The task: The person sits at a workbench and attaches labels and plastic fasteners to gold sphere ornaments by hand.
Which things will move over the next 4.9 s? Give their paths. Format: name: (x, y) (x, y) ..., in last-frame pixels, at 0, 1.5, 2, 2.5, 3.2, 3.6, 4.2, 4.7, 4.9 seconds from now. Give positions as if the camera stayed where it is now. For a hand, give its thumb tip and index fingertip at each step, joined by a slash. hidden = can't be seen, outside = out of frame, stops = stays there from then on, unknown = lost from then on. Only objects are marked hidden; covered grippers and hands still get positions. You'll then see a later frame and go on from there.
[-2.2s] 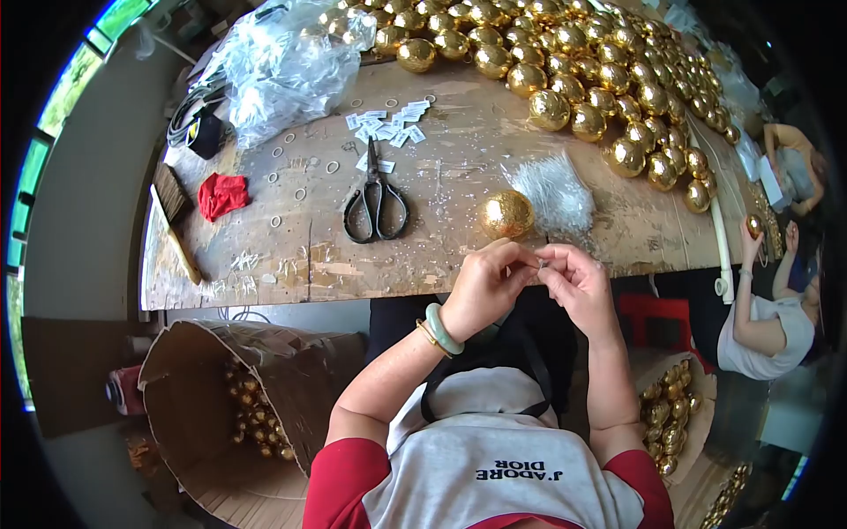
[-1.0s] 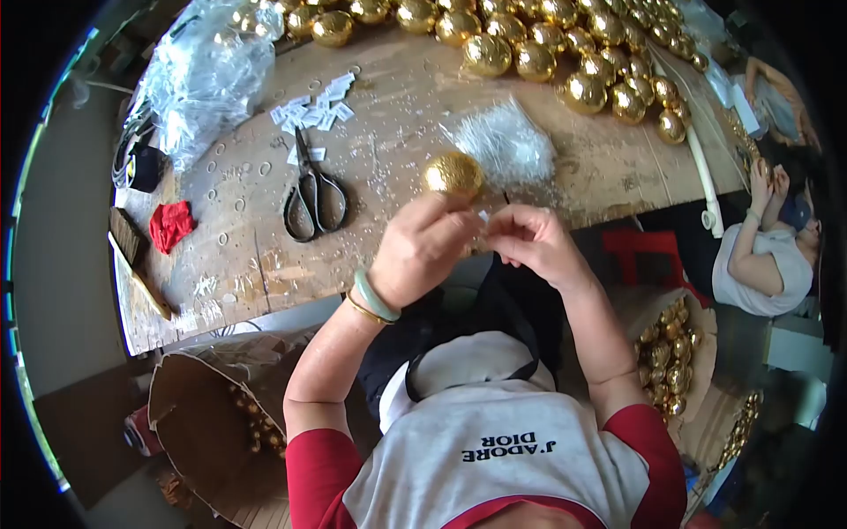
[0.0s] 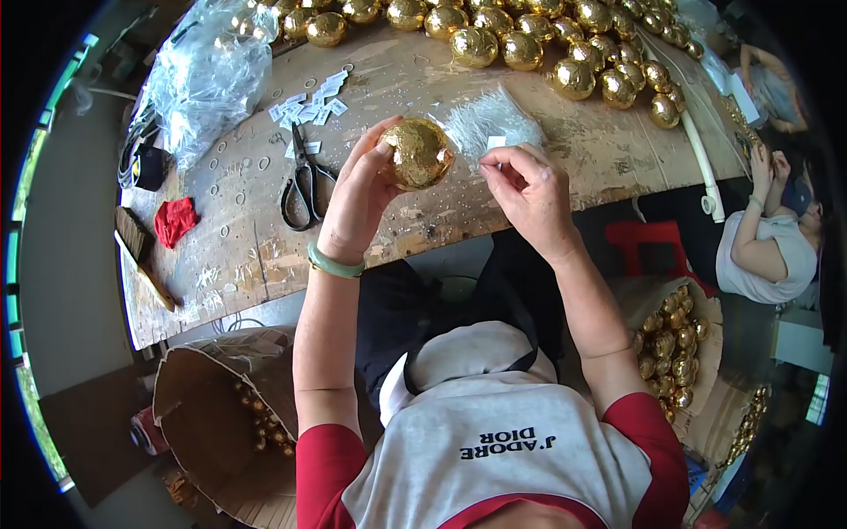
gold sphere ornament: (414, 153) (447, 170) (447, 170) (447, 170) (447, 170) (447, 170) (394, 184) (210, 428) hidden
small white label: (496, 143) (436, 193) hidden hidden hidden hidden hidden (229, 418) hidden
thin clear plastic fastener: (476, 161) (431, 190) (439, 189) (432, 190) (432, 191) (435, 194) hidden hidden hidden
left hand: (383, 143)/(401, 121) (396, 177)/(400, 180) (426, 189)/(428, 188) (428, 195)/(425, 184) (435, 201)/(426, 191) (434, 202)/(422, 196) (420, 204)/(400, 166) (210, 412)/(195, 423) (211, 381)/(193, 389)
right hand: (488, 167)/(488, 160) (450, 200)/(454, 195) (457, 195)/(456, 189) (443, 199)/(444, 190) (443, 205)/(447, 194) (443, 208)/(451, 196) (466, 177)/(463, 169) (461, 182)/(457, 178) (458, 186)/(454, 181)

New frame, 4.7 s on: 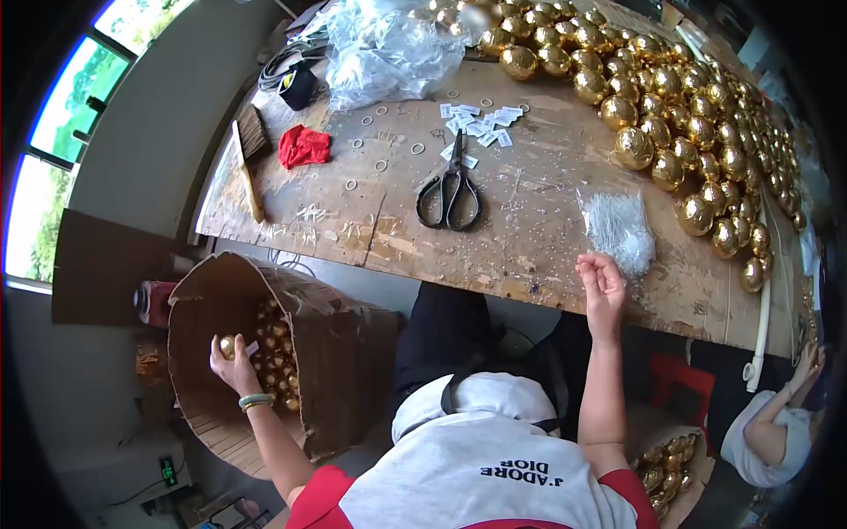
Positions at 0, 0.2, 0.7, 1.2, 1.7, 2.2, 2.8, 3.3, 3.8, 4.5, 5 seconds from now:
small white label: hidden hidden hidden hidden (497, 247) (544, 307) (555, 319) (592, 326) (583, 316) (574, 281) (566, 286)
left hand: (237, 333)/(215, 333) (259, 308)/(236, 304) (496, 142)/(487, 128) (496, 137)/(489, 135) (495, 236)/(501, 234) (545, 310)/(549, 308) (556, 320)/(558, 321) (590, 316)/(594, 324) (582, 308)/(581, 315) (572, 290)/(577, 281) (562, 293)/(572, 274)
right hand: (583, 265)/(581, 259) (580, 267)/(578, 261) (582, 265)/(580, 262) (582, 265)/(581, 261) (626, 289)/(632, 283) (615, 283)/(620, 287) (615, 291)/(619, 294) (599, 334)/(599, 332) (591, 296)/(587, 290) (598, 297)/(601, 288) (585, 292)/(587, 288)

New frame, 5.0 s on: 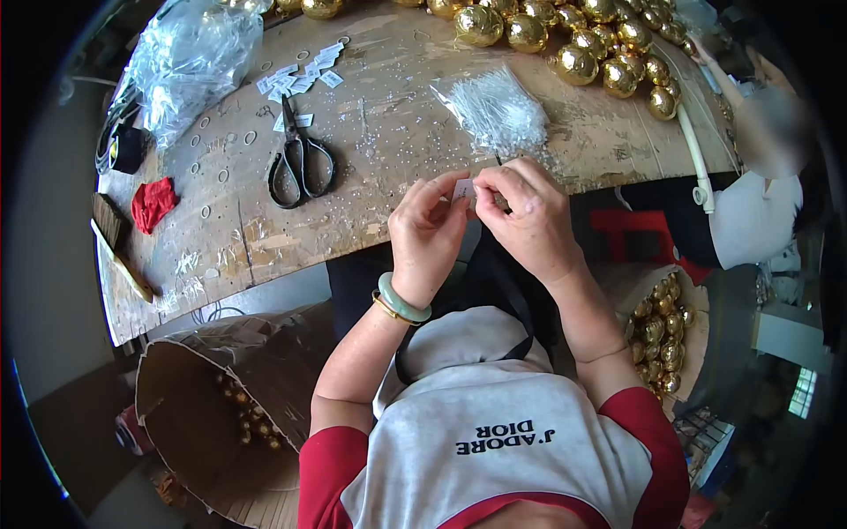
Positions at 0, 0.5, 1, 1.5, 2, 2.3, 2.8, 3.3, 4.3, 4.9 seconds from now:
gold sphere ornament: (478, 26) (478, 26) (478, 26) (483, 24) (460, 56) (414, 128) (422, 151) (424, 152) (466, 137) (466, 137)
small white label: (463, 189) (461, 203) (491, 190) (521, 175) (533, 181) hidden hidden hidden hidden hidden
thin clear plastic fastener: (474, 186) (465, 193) (489, 158) (525, 158) (534, 168) (462, 164) (448, 170) (440, 185) (440, 168) (463, 172)
left hand: (464, 199)/(464, 173) (447, 202)/(459, 191) (482, 164)/(489, 156) (500, 55)/(512, 17) (482, 43)/(449, 31) (431, 106)/(393, 99) (417, 149)/(403, 133) (427, 151)/(401, 134) (402, 171)/(407, 159) (438, 173)/(439, 167)
right hand: (488, 186)/(488, 181) (475, 199)/(479, 191) (489, 165)/(485, 161) (526, 161)/(529, 159) (537, 171)/(537, 168) (476, 167)/(476, 161) (460, 172)/(462, 166) (452, 187)/(453, 183) (453, 185)/(468, 166) (484, 179)/(487, 175)

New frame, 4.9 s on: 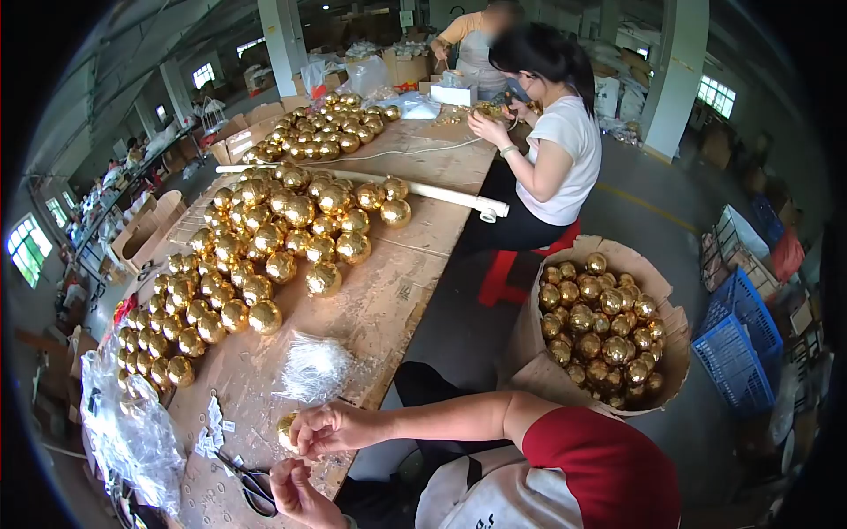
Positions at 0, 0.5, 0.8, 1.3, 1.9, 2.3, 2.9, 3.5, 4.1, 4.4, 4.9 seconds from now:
gold sphere ornament: (292, 431) (292, 431) (292, 431) (292, 431) (296, 428) (295, 420) (294, 416) (281, 461) outside hidden hidden
left hand: (292, 466)/(291, 463) (298, 465)/(298, 462) (303, 467)/(297, 466) (309, 470)/(303, 468) (320, 438)/(285, 419) (327, 422)/(284, 406) (323, 419)/(284, 405) (307, 452)/(260, 451) outside outside (218, 443)/(207, 432)
right hand: (308, 453)/(306, 451) (310, 462)/(305, 455) (311, 460)/(308, 454) (315, 467)/(314, 460) (323, 425)/(318, 413) (325, 416)/(322, 411) (326, 418)/(323, 415) (329, 420)/(332, 416) (322, 422)/(321, 420) stops

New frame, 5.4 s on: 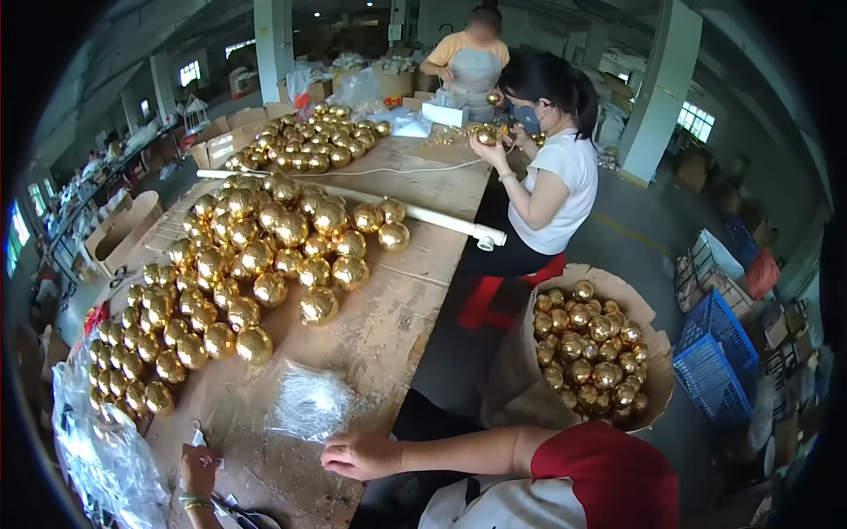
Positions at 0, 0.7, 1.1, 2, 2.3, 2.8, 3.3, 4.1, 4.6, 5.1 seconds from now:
small white label: hidden hidden (212, 465) outside outside outside (350, 515) (361, 502) (363, 503) (368, 494)
left hand: (214, 465)/(210, 458) (216, 467)/(210, 459) (219, 472)/(210, 462) outside outside/(282, 526) outside (353, 517)/(345, 511) (361, 502)/(362, 503) (369, 505)/(364, 505) (366, 494)/(367, 495)
right hand: (330, 468)/(332, 464) (331, 471)/(331, 466) (330, 471)/(331, 466) (333, 454)/(330, 442) (328, 437)/(334, 437) (345, 438)/(344, 431) (352, 439)/(358, 435) (361, 430)/(359, 418) (363, 436)/(367, 426) (368, 430)/(370, 426)

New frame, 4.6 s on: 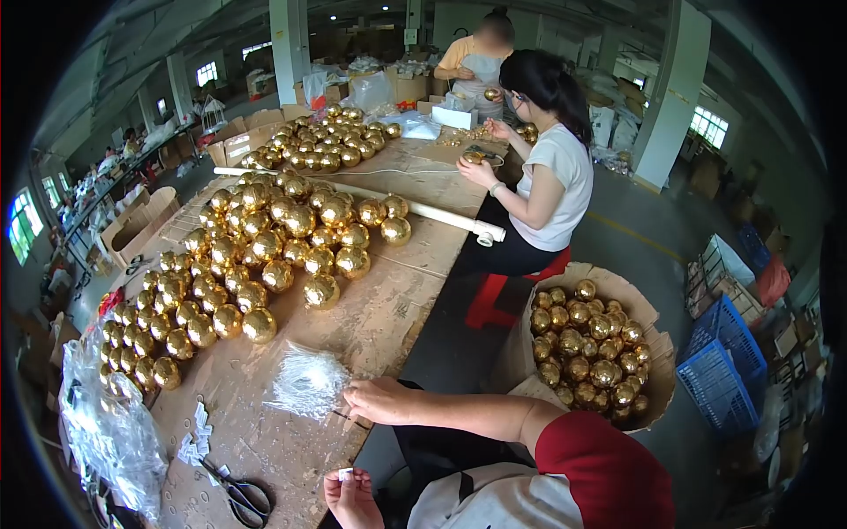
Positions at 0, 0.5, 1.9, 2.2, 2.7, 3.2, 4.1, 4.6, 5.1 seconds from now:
gold sphere ornament: (259, 324) (259, 324) (259, 324) (259, 324) (259, 324) (259, 324) (259, 324) (263, 319) (293, 439)
small white label: (345, 473) (351, 466) (311, 444) (318, 449) (323, 451) (330, 447) (322, 412) (354, 379) hidden
thin clear plastic fastener: hidden hidden (335, 442) (324, 446) (325, 445) (329, 442) (323, 406) (353, 373) (311, 417)
left hand: (351, 477)/(346, 476) (350, 465)/(350, 466) (309, 450)/(311, 440) (323, 452)/(318, 440) (332, 454)/(318, 443) (334, 454)/(327, 442) (306, 393)/(300, 388) (277, 324)/(254, 303) (314, 457)/(271, 427)
right hand: (354, 413)/(358, 403) (359, 408)/(362, 404) (329, 431)/(329, 424) (330, 442)/(323, 440) (327, 443)/(324, 437) (335, 440)/(329, 435) (326, 407)/(326, 409) (357, 376)/(359, 377) (319, 416)/(319, 413)

